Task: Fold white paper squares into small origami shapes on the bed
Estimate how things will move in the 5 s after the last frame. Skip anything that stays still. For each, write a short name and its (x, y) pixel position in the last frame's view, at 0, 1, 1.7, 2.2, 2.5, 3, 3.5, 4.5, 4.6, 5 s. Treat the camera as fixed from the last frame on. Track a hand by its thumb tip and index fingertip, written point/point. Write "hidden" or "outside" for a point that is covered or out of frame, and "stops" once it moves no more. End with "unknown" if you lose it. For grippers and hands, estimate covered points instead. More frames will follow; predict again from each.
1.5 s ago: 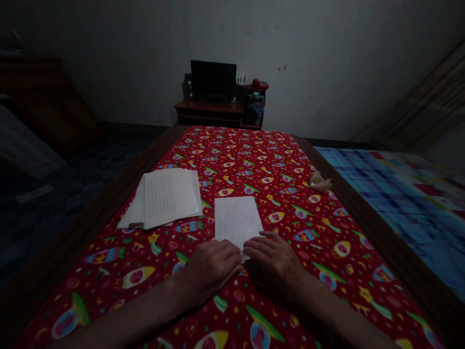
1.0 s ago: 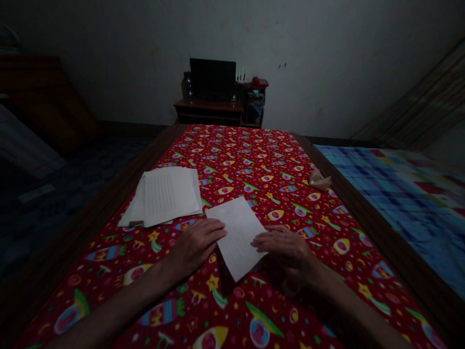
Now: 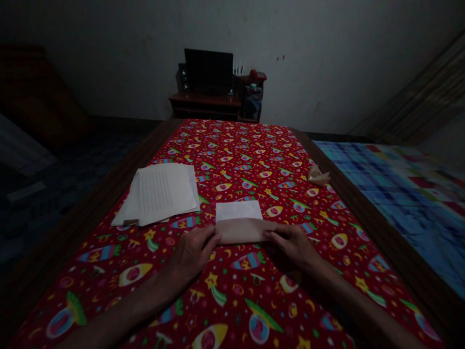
white paper sheet: (240, 223) (240, 218) (239, 219) (238, 217) (239, 218) (239, 220) (241, 219) (241, 233) (241, 231) (240, 226)
left hand: (217, 234)/(216, 241) (236, 224)/(239, 209) (245, 244)/(253, 226) (244, 246)/(251, 235) (242, 248)/(252, 239) (209, 252)/(224, 239) (218, 239)/(228, 227) (225, 246)/(231, 245) (225, 245)/(231, 245) (225, 226)/(218, 235)
right hand: (266, 233)/(263, 241) (256, 215)/(261, 224) (256, 213)/(262, 224) (254, 222)/(251, 215) (249, 266)/(248, 229) (257, 256)/(255, 233) (236, 242)/(230, 236) (265, 267)/(250, 251) (263, 256)/(251, 247) (257, 235)/(256, 239)

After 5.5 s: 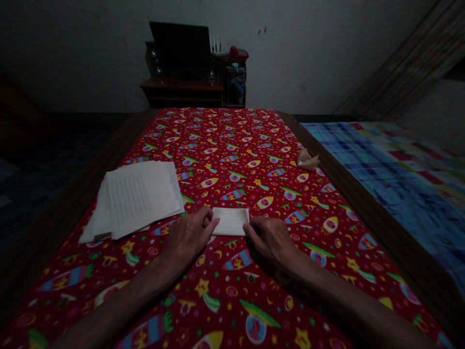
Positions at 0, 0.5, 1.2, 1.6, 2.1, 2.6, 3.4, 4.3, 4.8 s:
white paper sheet: (230, 222) (231, 221) (231, 221) (231, 219) (230, 220) (229, 222) (229, 221) (224, 231) (226, 230)
left hand: (214, 220)/(211, 219) (232, 242)/(240, 225) (232, 244)/(239, 226) (230, 249)/(238, 228) (225, 254)/(231, 232) (227, 254)/(233, 234) (206, 251)/(219, 231) (213, 257)/(212, 261) (212, 246)/(208, 253)
right hand: (248, 226)/(253, 236) (248, 224)/(254, 236) (248, 224)/(253, 233) (237, 272)/(232, 237) (237, 267)/(233, 234) (246, 259)/(240, 237) (246, 229)/(249, 230) (236, 255)/(236, 257) (240, 251)/(237, 253)

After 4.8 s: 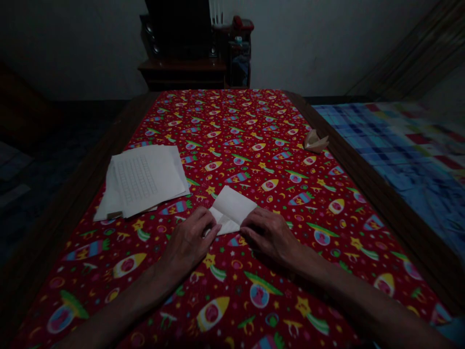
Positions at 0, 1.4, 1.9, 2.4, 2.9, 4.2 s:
left hand: (218, 224)/(214, 231) (223, 240)/(234, 227) (190, 253)/(216, 235) (214, 252)/(233, 236) (216, 239)/(231, 228) (218, 238)/(233, 225)
right hand: (245, 230)/(242, 232) (251, 244)/(239, 232) (247, 241)/(239, 232) (249, 239)/(240, 233) (257, 211)/(246, 208) (242, 219)/(244, 222)

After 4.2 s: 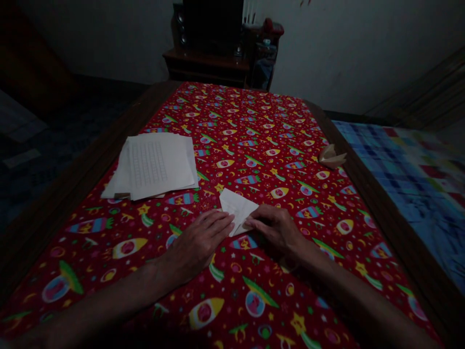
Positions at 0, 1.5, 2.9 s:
left hand: (220, 237)/(238, 226) (220, 240)/(239, 230) (236, 212)/(241, 208)
right hand: (247, 222)/(248, 226) (246, 213)/(250, 216) (249, 234)/(241, 220)

